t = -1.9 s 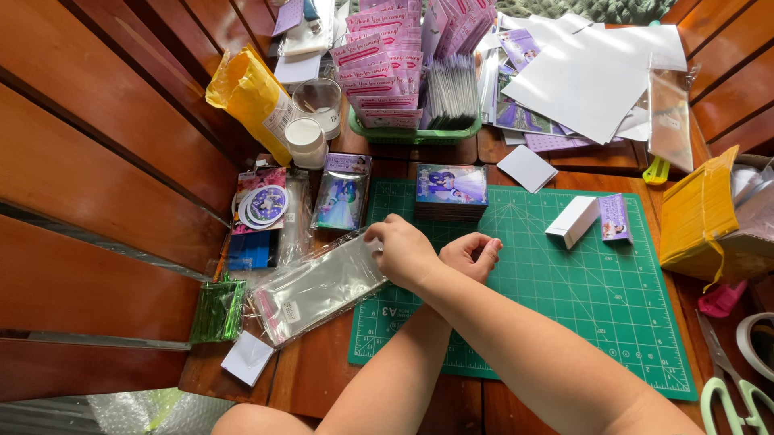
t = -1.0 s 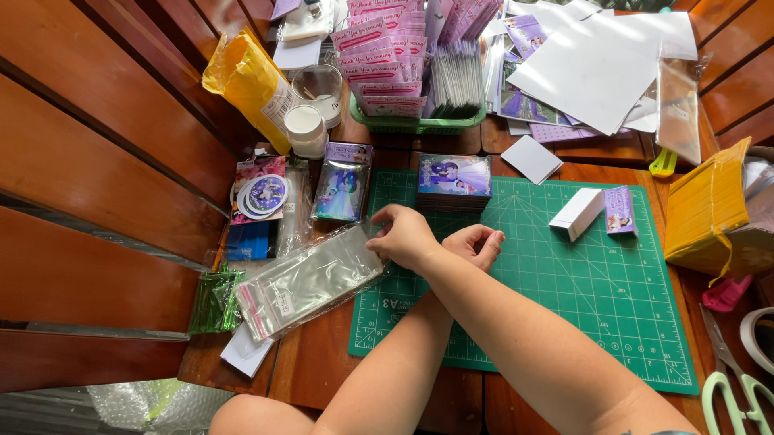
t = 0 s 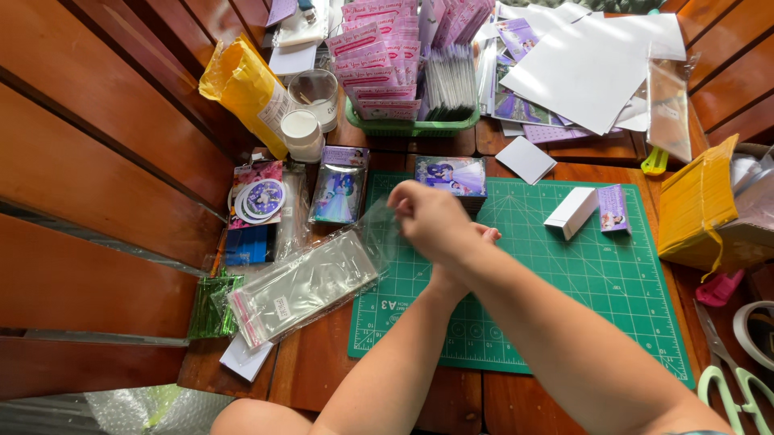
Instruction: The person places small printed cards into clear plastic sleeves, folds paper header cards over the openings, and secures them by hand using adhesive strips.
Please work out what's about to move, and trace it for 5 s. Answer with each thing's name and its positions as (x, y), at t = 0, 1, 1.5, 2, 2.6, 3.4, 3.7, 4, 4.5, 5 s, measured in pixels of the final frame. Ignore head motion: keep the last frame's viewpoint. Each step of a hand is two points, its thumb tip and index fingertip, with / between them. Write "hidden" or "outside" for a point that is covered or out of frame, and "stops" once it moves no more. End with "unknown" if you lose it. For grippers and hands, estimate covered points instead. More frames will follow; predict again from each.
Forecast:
single clear plastic sleeve: (380, 232) (548, 241) (524, 247) (508, 257) (488, 265) stops
left hand: (489, 227)/(494, 237) (496, 242)/(490, 226) (522, 271)/(530, 257) (454, 245)/(460, 239) (522, 276)/(532, 257) (530, 281)/(531, 253) (533, 285)/(533, 255) (535, 285)/(534, 254) (536, 285)/(535, 254) (536, 273)/(533, 247)
right hand: (400, 215)/(393, 206) (605, 241)/(606, 230) (553, 256)/(553, 235) (553, 258)/(551, 243) (562, 256)/(562, 242) (617, 238)/(620, 178) (615, 237)/(611, 180) (617, 239)/(608, 181) (632, 239)/(618, 198) (601, 255)/(600, 189)

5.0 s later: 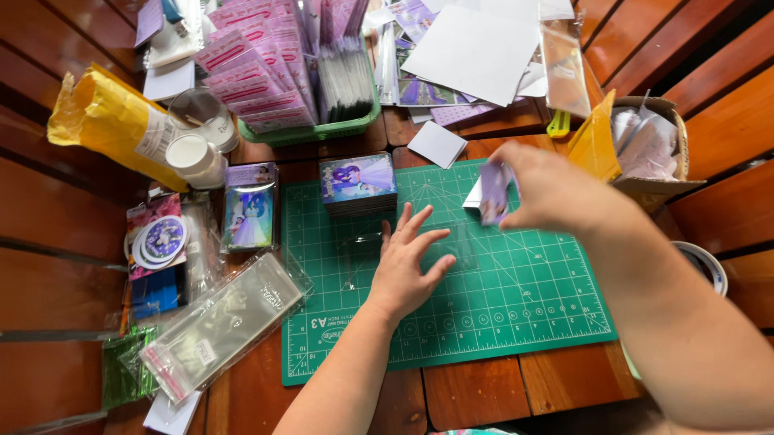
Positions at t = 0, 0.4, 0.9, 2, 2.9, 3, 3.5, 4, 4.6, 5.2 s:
purple folded header card: (493, 193) (425, 254) (437, 255) (445, 263) (445, 264) (446, 264) (440, 263) (431, 250) (426, 245) (420, 249)
left hand: (453, 259)/(448, 233) (414, 232)/(415, 232) (413, 232)/(417, 231) (424, 239)/(427, 237) (425, 238)/(428, 237) (424, 237)/(429, 238) (420, 235)/(426, 233) (411, 231)/(415, 229) (406, 231)/(408, 232) (402, 228)/(402, 231)
right hand: (506, 232)/(496, 165) (423, 300)/(412, 223) (418, 236)/(418, 228) (423, 243)/(424, 235) (423, 243)/(425, 235) (422, 243)/(424, 235) (418, 242)/(421, 233) (418, 231)/(440, 219) (425, 224)/(425, 229) (442, 218)/(444, 224)

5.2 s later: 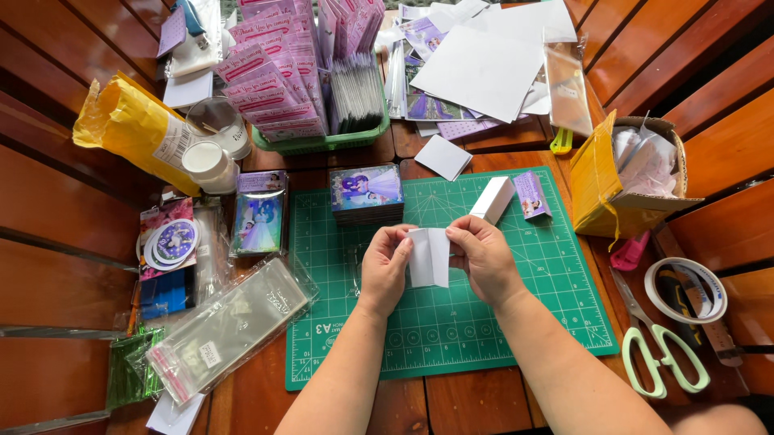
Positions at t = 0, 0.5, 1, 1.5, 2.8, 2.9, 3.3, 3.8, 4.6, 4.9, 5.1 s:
purple folded header card: (427, 257) (415, 258) (440, 243) (509, 230) (536, 256) (538, 255) (529, 248) (514, 243) (515, 236) (482, 244) (484, 243)
left hand: (409, 237)/(409, 240) (411, 239)/(410, 229) (424, 244)/(417, 246) (448, 271)/(447, 249) (456, 275)/(451, 251) (456, 276)/(451, 251) (450, 270)/(451, 249) (448, 272)/(450, 249) (456, 276)/(461, 253) (456, 277)/(460, 252) (454, 273)/(455, 248)
right hand: (449, 229)/(450, 235) (420, 259)/(414, 225) (431, 254)/(438, 221) (512, 225)/(522, 213) (540, 254)/(552, 237) (539, 253)/(564, 225) (528, 246)/(545, 217) (513, 238)/(517, 222) (518, 227)/(516, 212) (485, 239)/(482, 225) (487, 236)/(483, 224)

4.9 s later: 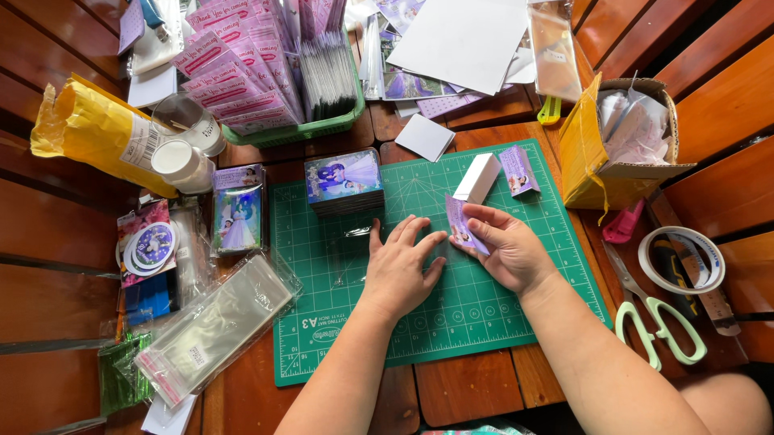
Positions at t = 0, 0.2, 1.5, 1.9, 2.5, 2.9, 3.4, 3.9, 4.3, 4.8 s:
left hand: (441, 262)/(445, 236) (439, 258)/(439, 232) (426, 250)/(428, 225) (428, 253)/(427, 225) (428, 251)/(428, 226) (427, 250)/(428, 225) (427, 251)/(427, 225) (427, 251)/(427, 225) (427, 251)/(427, 226) (439, 255)/(432, 220)
right hand: (467, 221)/(465, 207) (470, 218)/(466, 206) (462, 223)/(460, 207) (456, 232)/(450, 211) stops

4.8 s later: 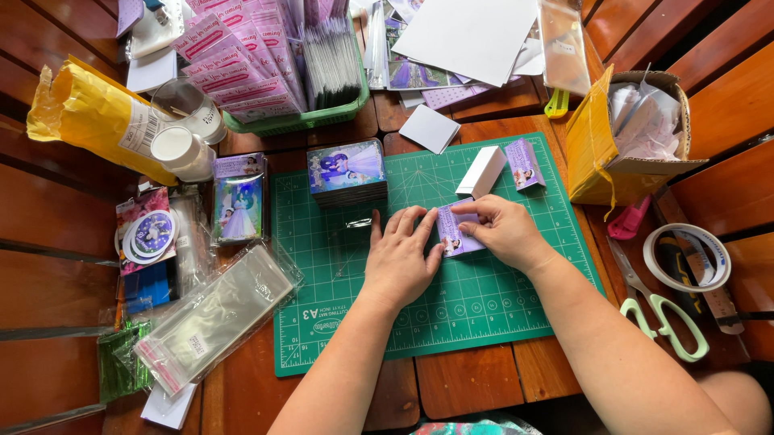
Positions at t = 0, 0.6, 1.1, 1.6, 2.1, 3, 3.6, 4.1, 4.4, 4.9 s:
single clear plastic sleeve: (400, 247) (395, 239) (432, 268) (425, 266) (420, 254) (420, 236) (427, 250) (435, 239) (431, 240) (436, 233)
purple folded header card: (460, 228) (450, 230) (439, 240) (418, 230) (411, 218) (431, 207) (435, 225) (435, 224) (436, 231) (438, 223)
white adhesive backing paper: hidden hidden (440, 237) (410, 221) (479, 174) hidden hidden hidden hidden hidden
left hand: (442, 248)/(436, 212) (441, 253)/(438, 216) (443, 253)/(438, 233) (427, 236)/(422, 221) (402, 221)/(402, 209) (433, 205)/(432, 196) (407, 227)/(430, 211) (433, 221)/(428, 211) (433, 227)/(433, 222) (422, 237)/(420, 226)
right hand: (457, 228)/(450, 208) (467, 229)/(464, 221) (440, 225)/(432, 213) (425, 210)/(422, 214) (494, 168)/(495, 159) (452, 204)/(452, 195) (462, 211)/(452, 205) (439, 221)/(441, 201) (436, 223)/(435, 217) (461, 218)/(458, 218)

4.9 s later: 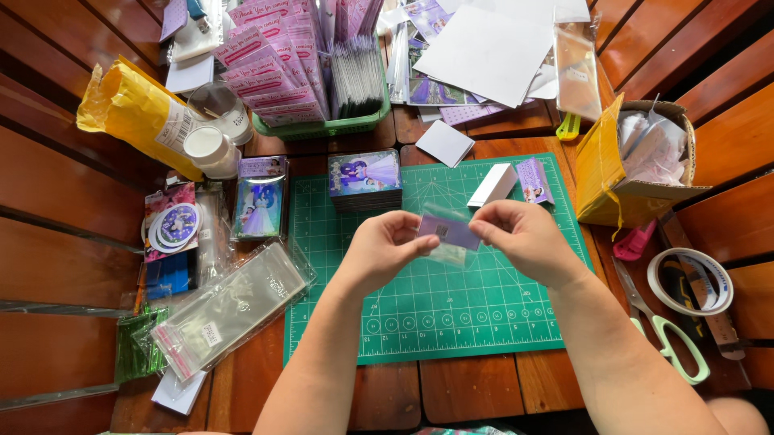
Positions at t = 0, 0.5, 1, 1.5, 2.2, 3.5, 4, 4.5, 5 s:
single clear plastic sleeve: (447, 242) (415, 251) (387, 246) (388, 250) (388, 250) (388, 250) (392, 254) (415, 245) (434, 270)
purple folded header card: (450, 232) (452, 223) (442, 239) (446, 244) (445, 244) (448, 244) (442, 237) (429, 298) (437, 318)
left hand: (434, 244)/(433, 234) (399, 251)/(401, 219) (436, 246)/(441, 234) (443, 252)/(452, 223) (453, 219)/(438, 214) (429, 219)/(429, 216) (425, 225)/(422, 247) (411, 206)/(416, 199) (441, 225)/(445, 223)
right hand: (472, 229)/(469, 229) (471, 231)/(468, 221) (452, 261)/(448, 254) (456, 277)/(447, 259) (456, 278)/(443, 263) (444, 259)/(454, 230) (430, 252)/(441, 232) (423, 320)/(423, 301) (378, 195)/(378, 178)

